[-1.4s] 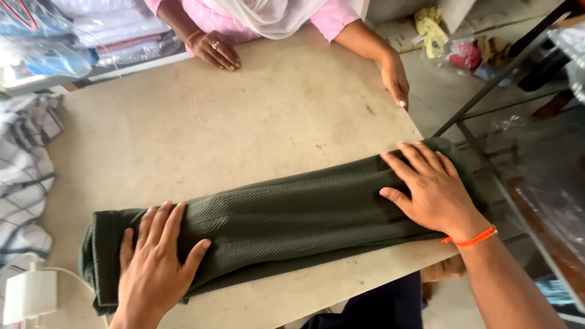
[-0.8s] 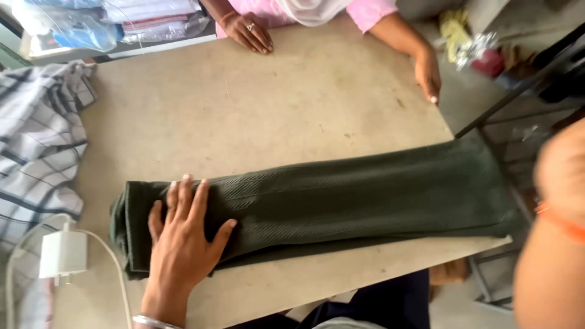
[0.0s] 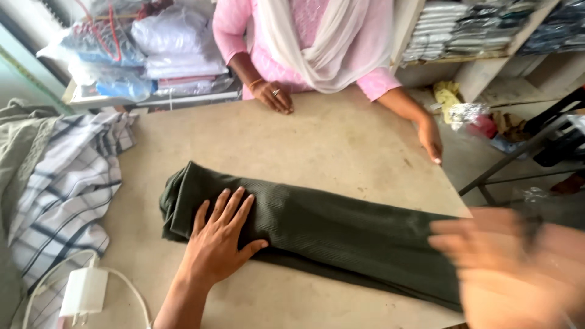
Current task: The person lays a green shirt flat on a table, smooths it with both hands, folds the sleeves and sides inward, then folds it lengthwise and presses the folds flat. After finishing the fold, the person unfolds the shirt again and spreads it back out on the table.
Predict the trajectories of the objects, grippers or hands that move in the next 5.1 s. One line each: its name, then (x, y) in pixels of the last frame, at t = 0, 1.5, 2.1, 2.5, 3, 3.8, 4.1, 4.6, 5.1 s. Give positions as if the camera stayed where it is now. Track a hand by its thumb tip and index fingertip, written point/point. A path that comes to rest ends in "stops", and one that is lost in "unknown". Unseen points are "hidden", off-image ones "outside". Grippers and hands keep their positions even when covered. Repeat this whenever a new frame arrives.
dark green button-up shirt: (320, 233) (344, 231) (335, 230) (311, 211) (321, 208) (333, 208) (334, 209) (335, 221) (323, 212)
left hand: (267, 243)/(249, 194) (189, 203)/(179, 185) (166, 191)/(167, 179) (129, 200)/(128, 182) (215, 210)/(210, 201) (223, 215)/(219, 187) (218, 195)/(218, 173) (243, 168)/(236, 142) (265, 188)/(258, 161)
right hand: (415, 300)/(410, 244) (252, 234)/(243, 195) (249, 215)/(243, 199) (256, 174)/(250, 165) (269, 170)/(284, 133) (376, 244)/(375, 212) (382, 230)/(371, 218) (395, 232)/(387, 215) (410, 248)/(391, 213)

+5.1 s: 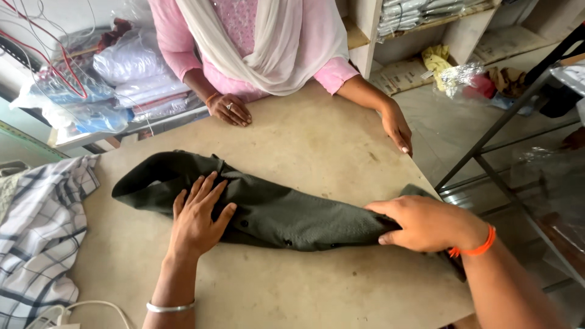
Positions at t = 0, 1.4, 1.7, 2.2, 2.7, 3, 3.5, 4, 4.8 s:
dark green button-up shirt: (292, 219) (301, 227) (301, 229) (296, 231) (297, 233) (302, 240) (295, 248) (298, 251) (300, 252)
left hand: (232, 205)/(223, 180) (289, 226)/(277, 189) (290, 230)/(278, 193) (216, 210)/(182, 174) (170, 190)/(150, 179) (170, 187)/(155, 180) (161, 227)/(163, 214) (180, 220)/(171, 199) (169, 217)/(168, 202)
right hand: (383, 243)/(364, 207) (431, 288)/(422, 244) (428, 292)/(419, 245) (436, 255)/(458, 222) (451, 257)/(478, 239) (412, 241)/(431, 204) (408, 274)/(416, 246) (419, 268)/(421, 244) (424, 271)/(412, 242)

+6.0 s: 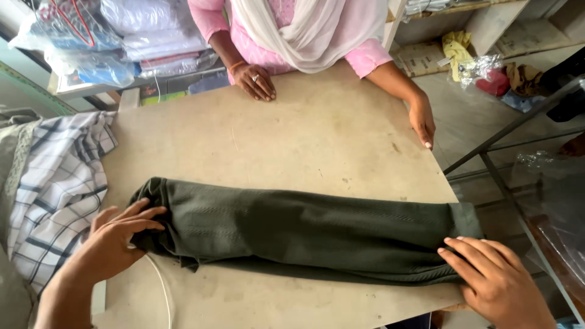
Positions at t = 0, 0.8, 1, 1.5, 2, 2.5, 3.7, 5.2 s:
dark green button-up shirt: (306, 234) (316, 236) (315, 230) (316, 225) (270, 196) (270, 202) (272, 227) hidden
left hand: (144, 247)/(164, 225) (264, 219)/(242, 181) (262, 215)/(236, 179) (231, 185)/(196, 159) (212, 136)/(184, 114) (237, 158)/(194, 139) (241, 164)/(200, 138) unknown
right hand: (469, 278)/(443, 249) (422, 249)/(437, 210) (444, 239)/(459, 204) (420, 250)/(430, 211) (340, 255)/(344, 217) (351, 273)/(351, 232) (392, 315)/(377, 306) unknown

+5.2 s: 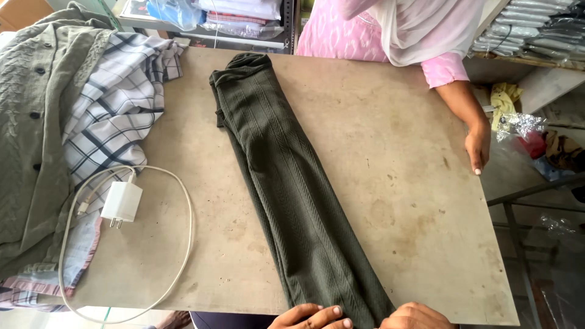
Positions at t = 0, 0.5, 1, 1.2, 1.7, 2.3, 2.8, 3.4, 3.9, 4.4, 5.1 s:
dark green button-up shirt: hidden hidden (289, 197) (285, 188) (277, 184) (271, 174) (261, 165) (260, 159) (265, 163) (275, 154) (276, 160)

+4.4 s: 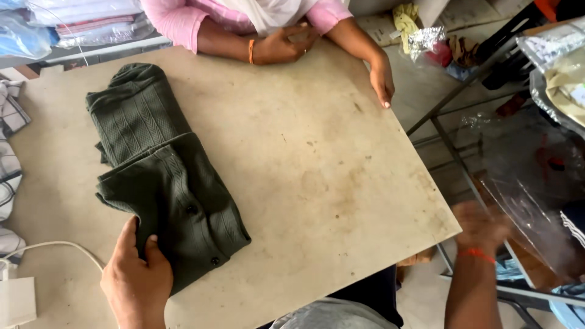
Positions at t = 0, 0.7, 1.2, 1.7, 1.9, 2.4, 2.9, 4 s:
dark green button-up shirt: (167, 178) (163, 187) (151, 197) (186, 220) (193, 222) (190, 228) (185, 236) (185, 236)
left hand: (153, 240)/(133, 221) (158, 239)/(143, 219) (138, 239)/(110, 222) (177, 249)/(155, 235) (170, 243)/(158, 237) (218, 205)/(194, 164) (216, 202)/(200, 172) (208, 197)/(191, 162)

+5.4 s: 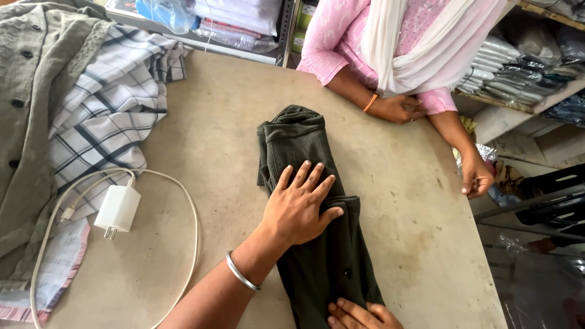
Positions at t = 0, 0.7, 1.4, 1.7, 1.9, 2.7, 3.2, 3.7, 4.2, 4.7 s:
dark green button-up shirt: (317, 230) (323, 244) (315, 205) (317, 206) (306, 200) (315, 201) (309, 201) (305, 206) (312, 201) (327, 206)
left hand: (339, 212)/(328, 175) (247, 132)/(253, 126) (257, 134)/(269, 135) (284, 167)/(282, 150) (279, 163)/(282, 153) (272, 151)/(275, 146) (290, 157)/(286, 140) (280, 156)/(285, 146) (277, 155)/(276, 150) (257, 129)/(267, 128)
right hand: (351, 321)/(330, 313) outside (292, 157)/(291, 154) (294, 155)/(292, 130) (289, 208)/(297, 154) (276, 197)/(289, 155) (273, 209)/(284, 168) (290, 192)/(304, 151) (289, 268)/(289, 207) (342, 216)/(346, 177)

